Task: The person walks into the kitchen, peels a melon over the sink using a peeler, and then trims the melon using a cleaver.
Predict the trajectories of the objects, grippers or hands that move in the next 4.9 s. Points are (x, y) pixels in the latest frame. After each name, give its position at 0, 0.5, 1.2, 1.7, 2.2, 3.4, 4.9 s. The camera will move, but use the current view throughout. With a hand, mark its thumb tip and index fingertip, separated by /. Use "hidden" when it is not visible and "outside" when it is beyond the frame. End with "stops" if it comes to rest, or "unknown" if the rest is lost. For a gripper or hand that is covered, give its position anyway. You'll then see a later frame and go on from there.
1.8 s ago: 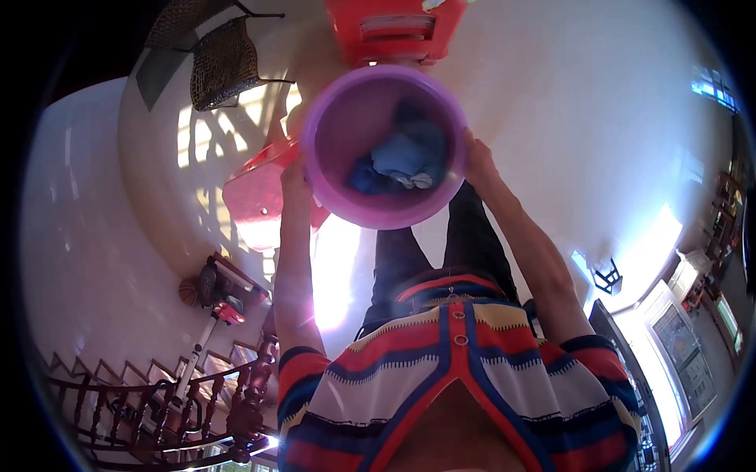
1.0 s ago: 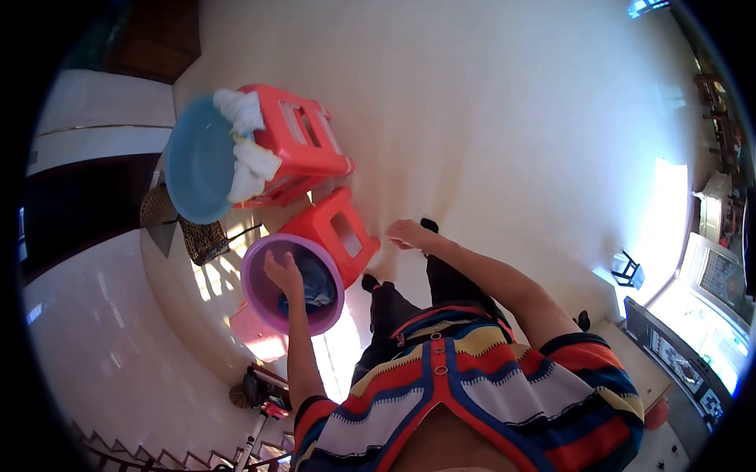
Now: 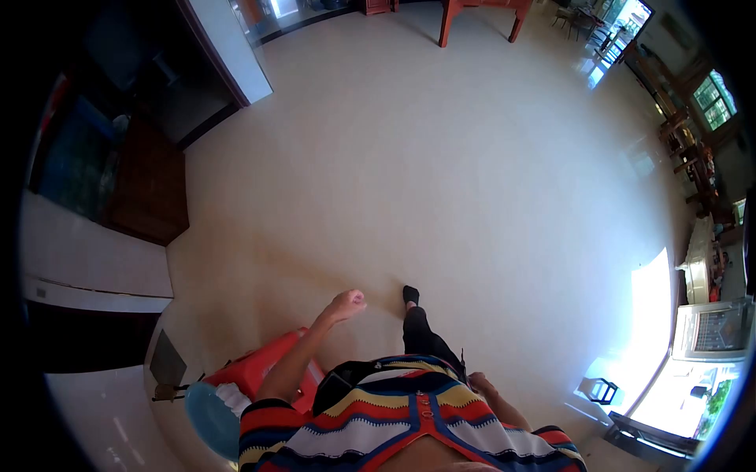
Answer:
left hand: (364, 308)/(360, 301) (398, 131)/(400, 133) unknown
right hand: (462, 382)/(467, 388) (439, 154)/(442, 157) (414, 69)/(418, 72) (380, 44)/(385, 48) (378, 22)/(382, 25) outside outside

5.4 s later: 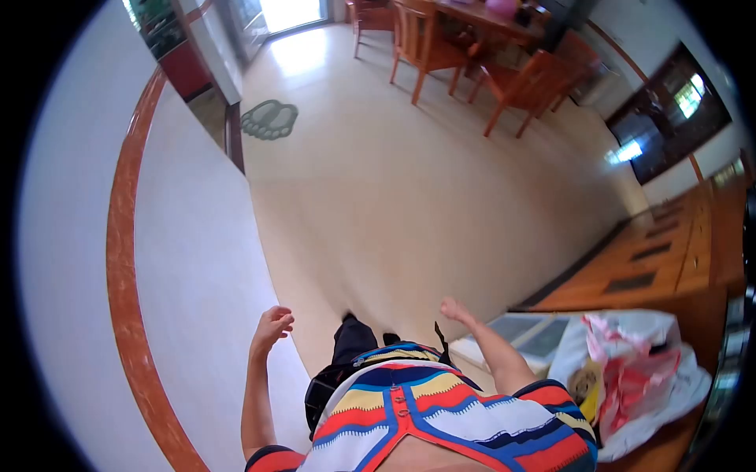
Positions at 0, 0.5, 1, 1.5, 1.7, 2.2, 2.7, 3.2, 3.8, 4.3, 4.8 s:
left hand: (292, 315)/(290, 314) (250, 161)/(251, 167) (237, 101)/(238, 105) (213, 62)/(213, 65) (201, 68)/(201, 71) (159, 100)/(160, 102) (125, 114)/(127, 118) (109, 146)/(110, 148) (79, 148)/(80, 151) unknown
right hand: (440, 309)/(442, 310) (398, 239)/(402, 242) (355, 101)/(360, 102) (292, 71)/(296, 74) (293, 68)/(297, 70) (205, 64)/(208, 65) (187, 80)/(192, 80) (138, 99)/(141, 99) (123, 121)/(126, 120) (53, 137)/(52, 138) unknown

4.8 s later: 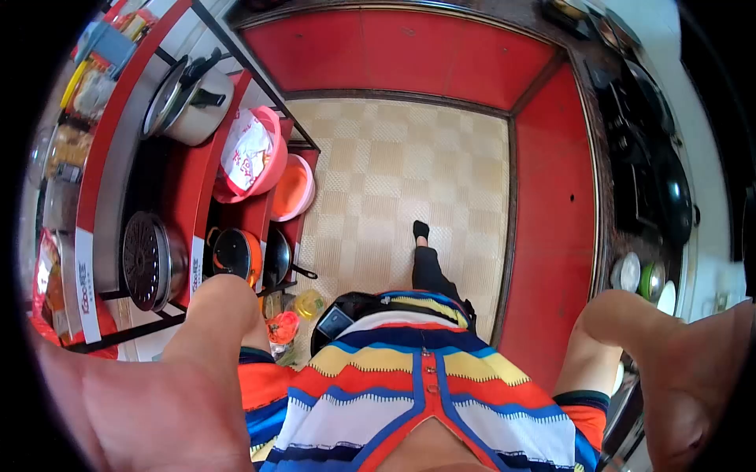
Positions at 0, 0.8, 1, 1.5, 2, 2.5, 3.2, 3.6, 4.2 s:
right hand: (708, 286)/(725, 217) outside outside outside outside (291, 4)/(283, 7) (356, 224)/(353, 226) (478, 361)/(472, 364) (575, 368)/(581, 377)

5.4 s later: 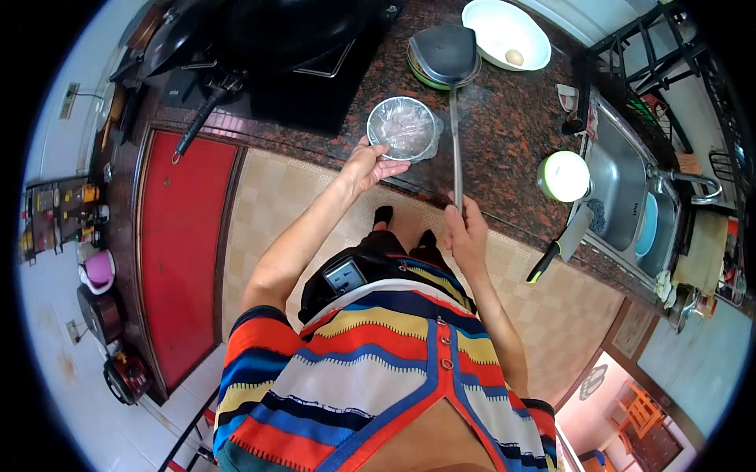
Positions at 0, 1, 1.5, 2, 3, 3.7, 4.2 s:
long-handled metal spatula: (452, 106) (450, 81) (461, 97) stops
small plastic-wrapped bowl: (402, 129) (393, 94) stops
cleaver with black and green handle: (567, 240) (567, 240) (567, 240) (574, 241) (491, 142) stops
left hand: (386, 144)/(383, 134) (366, 94)/(347, 81) (541, 248)/(532, 230) (545, 263)/(562, 241) (479, 179)/(478, 157) (559, 169)/(527, 156) (557, 179)/(535, 162)
right hand: (451, 208)/(450, 197) (427, 128)/(418, 132) (547, 279)/(552, 269) (555, 306)/(556, 298) (628, 214)/(625, 208) (647, 92)/(647, 88) (612, 165)/(609, 157)

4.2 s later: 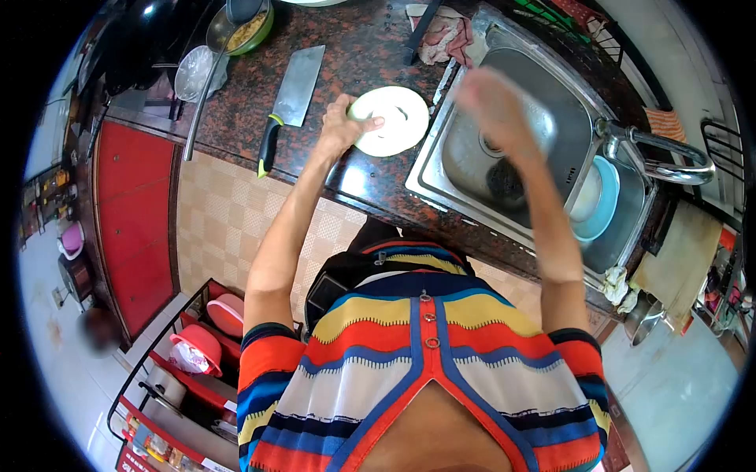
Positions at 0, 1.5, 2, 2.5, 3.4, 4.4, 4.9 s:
thick green melon slice: (389, 120) (426, 158) (431, 162) (436, 166) (491, 231) (492, 227) (494, 225)
red vegetable peeler: (575, 11) outside hidden hidden (529, 200) (523, 162) (510, 181)
left hand: (383, 124)/(360, 106) (414, 173)/(405, 143) unknown
right hand: (456, 93)/(464, 84) outside unknown

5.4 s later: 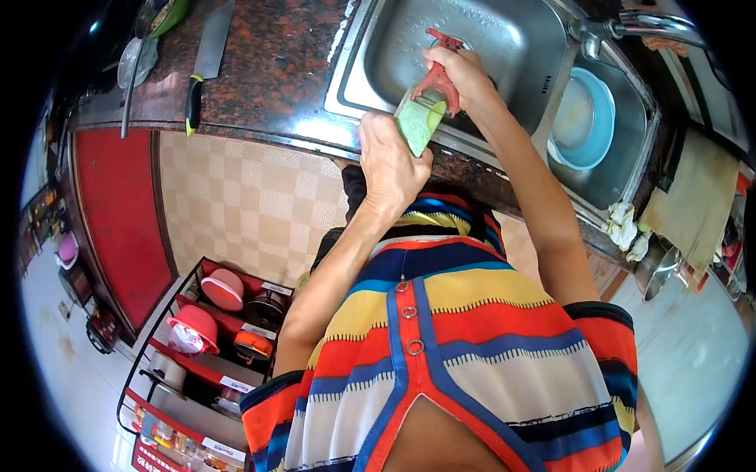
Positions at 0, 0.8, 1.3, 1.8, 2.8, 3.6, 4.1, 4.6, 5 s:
red vegetable peeler: (438, 72) (435, 60) (434, 80) (415, 86) (436, 72) (426, 81) (426, 76) stops
left hand: (419, 147)/(395, 126) (414, 155)/(391, 136) (411, 161)/(388, 138) unknown
right hand: (425, 51)/(429, 59) (419, 45)/(439, 45) (421, 44)/(428, 62) (389, 53)/(402, 74) (417, 49)/(427, 68) (411, 53)/(415, 65) (412, 50)/(417, 61) (413, 44)/(416, 52) (411, 42)/(415, 49)

